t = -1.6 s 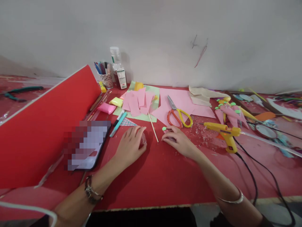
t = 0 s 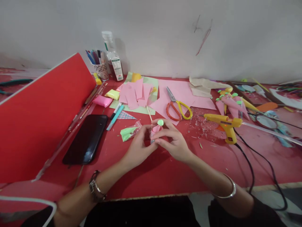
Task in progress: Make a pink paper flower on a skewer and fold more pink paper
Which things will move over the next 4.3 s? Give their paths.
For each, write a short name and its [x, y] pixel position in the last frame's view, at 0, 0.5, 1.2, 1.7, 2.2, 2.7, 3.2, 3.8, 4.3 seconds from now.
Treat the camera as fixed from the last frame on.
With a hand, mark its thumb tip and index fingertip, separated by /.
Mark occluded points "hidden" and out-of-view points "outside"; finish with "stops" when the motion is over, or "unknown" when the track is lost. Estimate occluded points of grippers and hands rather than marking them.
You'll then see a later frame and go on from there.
checked paper cone with pink and green top: [156, 133] [150, 136] [151, 135] [150, 135] [151, 135] [151, 135] [150, 135] [155, 133] [163, 129]
clear packet of green clay: [130, 132] [130, 132] [130, 132] [130, 132] [130, 132] [130, 132] [130, 132] [130, 132] [136, 129]
left hand: [159, 140]/[156, 132] [157, 139]/[156, 139] [156, 138]/[156, 135] [156, 139]/[157, 135] [157, 139]/[156, 135] [157, 138]/[157, 136] [159, 139]/[160, 132] [158, 144]/[157, 133] [142, 134]/[136, 126]
right hand: [155, 139]/[151, 142] [157, 136]/[156, 138] [159, 134]/[156, 134] [158, 135]/[155, 133] [157, 136]/[155, 136] [156, 137]/[155, 136] [154, 141]/[155, 131] [155, 137]/[155, 128] [160, 131]/[166, 124]

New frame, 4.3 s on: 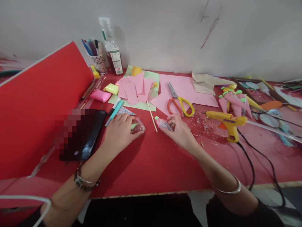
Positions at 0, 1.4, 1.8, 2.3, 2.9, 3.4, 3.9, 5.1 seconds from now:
checked paper cone with pink and green top: [164, 125] [168, 131] stops
clear packet of green clay: [136, 126] [153, 132] [154, 133] [143, 123] stops
left hand: [142, 131]/[135, 122] [153, 135]/[153, 124] [154, 135]/[155, 125] [140, 126]/[142, 117] [140, 126]/[141, 118] stops
right hand: [161, 128]/[167, 121] [158, 132]/[154, 128] [159, 131]/[157, 131] [171, 117]/[170, 126] [169, 119]/[165, 117] [168, 118]/[165, 117] [170, 116]/[168, 119] [171, 117]/[172, 122]

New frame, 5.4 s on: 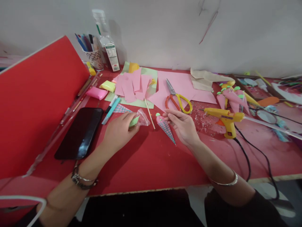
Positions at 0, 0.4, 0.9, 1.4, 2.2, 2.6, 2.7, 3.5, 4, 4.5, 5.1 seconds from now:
checked paper cone with pink and green top: [165, 127] [165, 127] [165, 128] [163, 123] [144, 120] [147, 125] [148, 125] [151, 128] [152, 129] [164, 122] [166, 130]
clear packet of green clay: [138, 119] [138, 119] [137, 119] [130, 121] [130, 121] [130, 121] [130, 121] [130, 121] [130, 121] [133, 119] [140, 119]
left hand: [137, 123]/[137, 116] [137, 123]/[136, 115] [136, 123]/[136, 116] [147, 128]/[147, 122] [147, 128]/[149, 126] [152, 130]/[151, 131] [152, 131]/[151, 131] [155, 135]/[157, 131] [157, 136]/[155, 140] [140, 122]/[137, 116] [140, 123]/[142, 110]
right hand: [168, 114]/[167, 111] [170, 113]/[169, 114] [160, 123]/[162, 114] [159, 122]/[159, 114] [161, 124]/[153, 119] [162, 125]/[160, 124] [161, 125]/[159, 125] [160, 126]/[158, 127] [152, 136]/[151, 125] [165, 119]/[165, 121] [163, 121]/[171, 127]

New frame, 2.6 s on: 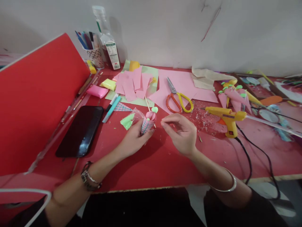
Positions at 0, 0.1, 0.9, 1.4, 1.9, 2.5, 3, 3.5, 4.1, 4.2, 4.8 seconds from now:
checked paper cone with pink and green top: [148, 123] [149, 124] [151, 126] [153, 127] [165, 121] [167, 129] [165, 120] stops
clear packet of green clay: [130, 120] [130, 120] [130, 120] [130, 120] [134, 118] [140, 118] [148, 127] [148, 126] [151, 133] [152, 133] [138, 119]
left hand: [153, 129]/[152, 130] [153, 130]/[152, 130] [155, 133]/[157, 129] [158, 135]/[155, 139] [140, 121]/[138, 114] [141, 122]/[143, 109] [148, 128]/[149, 112] [146, 126]/[149, 112] [148, 130]/[156, 114] [149, 130]/[156, 115] [135, 123]/[135, 109]
right hand: [163, 123]/[161, 123] [162, 123]/[160, 124] [161, 125]/[158, 125] [153, 134]/[152, 124] [166, 118]/[166, 119] [164, 119]/[171, 126] [157, 127]/[156, 122] [156, 126]/[153, 128] [153, 131]/[151, 131] [153, 130]/[153, 132] [170, 113]/[172, 118]

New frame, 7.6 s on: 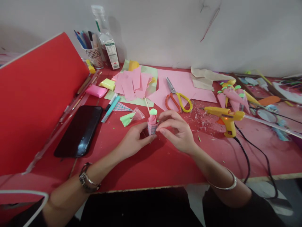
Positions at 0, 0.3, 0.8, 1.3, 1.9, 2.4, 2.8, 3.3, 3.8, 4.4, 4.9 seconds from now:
checked paper cone with pink and green top: [152, 125] [152, 124] [151, 124] [153, 126] [154, 128] [154, 128] [154, 126] [163, 125] [164, 128] stops
clear packet of green clay: [131, 117] [131, 117] [131, 117] [131, 117] [131, 117] [131, 117] [131, 117] [131, 117] [137, 120] [142, 129] [150, 133]
left hand: [156, 135]/[157, 129] [155, 135]/[156, 130] [155, 135]/[156, 131] [156, 136]/[153, 131] [157, 138]/[154, 132] [157, 137]/[153, 133] [157, 136]/[156, 131] [145, 124]/[139, 130] [138, 123]/[136, 108] [142, 126]/[148, 118] [151, 134]/[154, 116]
right hand: [160, 128]/[157, 132] [162, 127]/[159, 131] [163, 126]/[159, 131] [166, 119]/[160, 117] [159, 125]/[151, 125] [160, 125]/[153, 125] [155, 131]/[158, 107] [159, 125]/[162, 103] [157, 128]/[163, 108] [154, 131]/[148, 129] [153, 130]/[147, 131]

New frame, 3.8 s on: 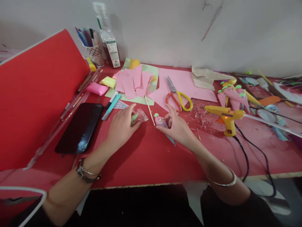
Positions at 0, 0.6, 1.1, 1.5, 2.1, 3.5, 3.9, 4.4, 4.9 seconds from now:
clear packet of green clay: [137, 117] [142, 127] [150, 130] [153, 135] [142, 120] [136, 118] stops
left hand: [138, 121]/[136, 106] [142, 123]/[149, 116] [151, 131]/[155, 113] [152, 140]/[163, 119] [140, 122]/[142, 106] [135, 121]/[135, 110] stops
right hand: [157, 126]/[163, 106] [154, 129]/[148, 127] [153, 128]/[148, 128] [154, 130]/[150, 133] [164, 116]/[166, 117] [168, 111]/[165, 116] [166, 114]/[167, 120] [165, 117]/[163, 113] [165, 115]/[162, 112]

